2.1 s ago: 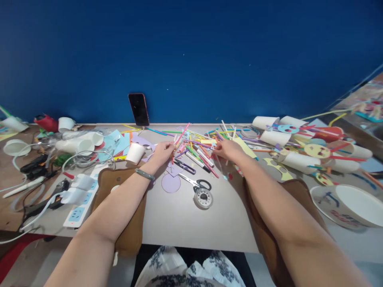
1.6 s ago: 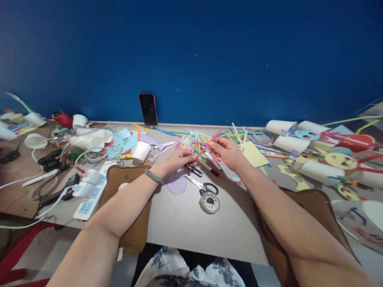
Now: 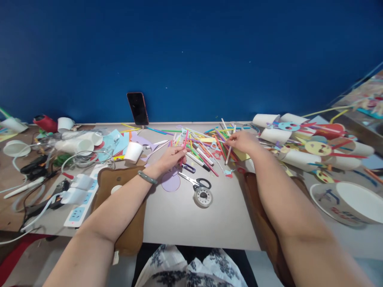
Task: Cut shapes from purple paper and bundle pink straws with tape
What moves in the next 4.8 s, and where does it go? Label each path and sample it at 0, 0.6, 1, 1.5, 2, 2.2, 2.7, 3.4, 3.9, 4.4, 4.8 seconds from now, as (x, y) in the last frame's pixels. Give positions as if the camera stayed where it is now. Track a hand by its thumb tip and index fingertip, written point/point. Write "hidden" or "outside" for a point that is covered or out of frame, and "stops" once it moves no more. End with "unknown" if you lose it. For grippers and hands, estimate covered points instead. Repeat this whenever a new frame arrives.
bundle of pink straws: (185, 144) (178, 142) (178, 141) (178, 140) (170, 139) (170, 139) (158, 133) (173, 147) stops
long white straw: hidden (205, 128) (190, 113) (184, 126) (211, 125) (214, 126) (208, 130) stops
left hand: (189, 150)/(187, 161) (184, 147)/(180, 149) (183, 144)/(183, 147) (183, 145)/(186, 146) (176, 142)/(173, 142) (176, 141)/(171, 143) (165, 137)/(164, 134) (174, 148)/(174, 150) (175, 152)/(173, 152) (177, 155)/(172, 155) (175, 154)/(173, 156)
right hand: (226, 142)/(229, 144) (220, 140)/(222, 142) (200, 141)/(204, 145) (194, 151)/(199, 156) (222, 143)/(225, 145) (226, 142)/(229, 144) (208, 146)/(208, 149) (206, 151)/(208, 153) (205, 151)/(206, 152) (203, 150)/(204, 151) (201, 149)/(202, 151)

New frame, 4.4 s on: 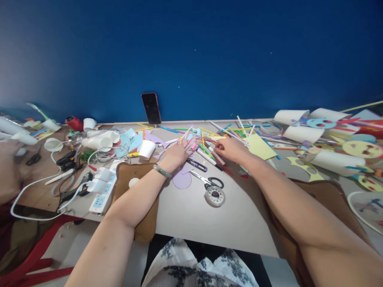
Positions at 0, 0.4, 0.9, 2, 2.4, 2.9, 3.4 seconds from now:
bundle of pink straws: (187, 146) (186, 146) (187, 146) (195, 159) (210, 161) (195, 157) (198, 160)
left hand: (189, 153)/(183, 153) (186, 152)/(184, 154) (187, 152)/(184, 153) (205, 148)/(203, 153) (215, 167)/(213, 169) (199, 144)/(201, 151) (203, 148)/(203, 152)
right hand: (216, 149)/(217, 150) (213, 148)/(214, 150) (210, 149)/(212, 152) (206, 140)/(211, 149) (207, 140)/(211, 150) (206, 141)/(208, 151) (202, 144)/(207, 154)

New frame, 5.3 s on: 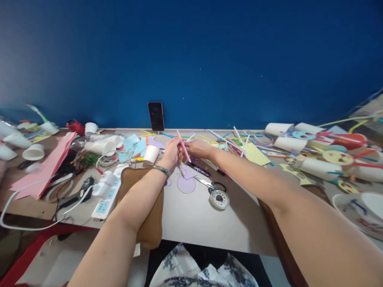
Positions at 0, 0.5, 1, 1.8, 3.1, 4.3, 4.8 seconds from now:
bundle of pink straws: (184, 147) (195, 153) (199, 154) (197, 152) (200, 156) (197, 153) (197, 154)
left hand: (184, 136)/(182, 141) (198, 143)/(193, 149) (201, 143)/(198, 149) stops
right hand: (189, 150)/(184, 150) (204, 151)/(205, 152) (202, 153)/(204, 155) (209, 148)/(206, 147) (210, 150)/(208, 150) (197, 160)/(199, 165) (197, 160)/(198, 167)

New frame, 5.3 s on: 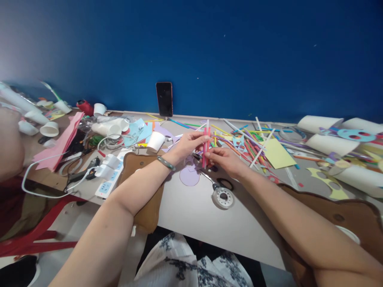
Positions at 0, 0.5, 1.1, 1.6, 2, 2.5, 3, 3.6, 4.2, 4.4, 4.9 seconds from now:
bundle of pink straws: (206, 146) (206, 146) (206, 146) (206, 147) (207, 145) (207, 145) (206, 145) (207, 144) (206, 145) (206, 145) (197, 138)
left hand: (212, 137)/(208, 142) (212, 138)/(206, 145) (212, 137)/(209, 143) (212, 138)/(210, 143) (215, 140)/(209, 147) (214, 139)/(211, 146) (211, 136)/(212, 138) (214, 141)/(210, 147) (212, 134)/(211, 143) (211, 135)/(213, 139) (200, 125)/(201, 129)
right hand: (204, 153)/(207, 160) (203, 153)/(206, 160) (203, 154)/(206, 161) (203, 153)/(204, 161) (203, 153)/(205, 162) (203, 154)/(202, 162) (201, 154)/(201, 162) (202, 153)/(203, 161) (200, 155)/(202, 162) (200, 155)/(201, 163) (211, 151)/(213, 155)

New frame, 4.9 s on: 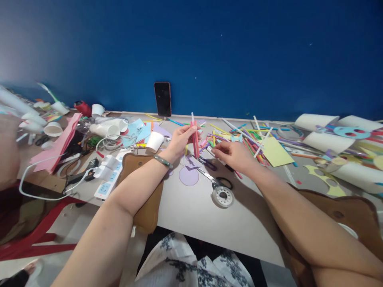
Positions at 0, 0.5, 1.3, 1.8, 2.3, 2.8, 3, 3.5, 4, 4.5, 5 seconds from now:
bundle of pink straws: (195, 138) (197, 139) (194, 140) (193, 139) (193, 138) (204, 148) (204, 148) (197, 140) stops
black-handled scissors: (215, 182) (215, 182) (214, 179) (213, 172) (216, 164) (218, 136) (215, 137) (227, 132) (224, 135) (216, 138) (218, 139)
left hand: (199, 125)/(199, 129) (203, 128)/(202, 132) (201, 129)/(202, 130) (199, 128)/(200, 129) (198, 126)/(198, 128) (215, 142)/(215, 146) (217, 141)/(214, 146) (205, 130)/(205, 134) (201, 127)/(200, 131) (205, 132)/(200, 142) (204, 132)/(201, 140)
right hand: (210, 150)/(212, 155) (212, 159)/(216, 159) (219, 179)/(220, 178) (225, 176)/(221, 176) (226, 160)/(227, 158) (215, 138)/(222, 140) (213, 139)/(217, 142) (220, 136)/(229, 135) (227, 134)/(221, 136) (225, 145)/(213, 137) (218, 149)/(214, 136)

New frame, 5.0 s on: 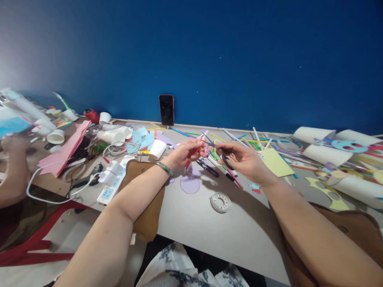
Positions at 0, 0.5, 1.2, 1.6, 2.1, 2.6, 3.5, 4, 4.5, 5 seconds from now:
bundle of pink straws: (196, 151) (197, 155) (197, 156) (197, 158) (185, 146) (203, 156) (207, 165) (205, 169) stops
black-handled scissors: (218, 149) (218, 151) (218, 154) (218, 155) (216, 166) (217, 172) (216, 179) stops
left hand: (205, 142)/(202, 149) (206, 150)/(202, 155) (208, 150)/(205, 157) (208, 151)/(205, 156) (189, 134)/(191, 135) (208, 145)/(206, 146) (222, 158)/(216, 163) (221, 156)/(218, 163) (222, 156)/(219, 163) (221, 156)/(222, 165)
right hand: (218, 158)/(214, 146) (218, 163)/(214, 149) (216, 164)/(212, 152) (217, 163)/(212, 154) (224, 171)/(221, 165) (224, 178)/(220, 174) (217, 148)/(217, 154) (216, 149)/(215, 146) (215, 150)/(213, 152) (214, 151)/(214, 152)

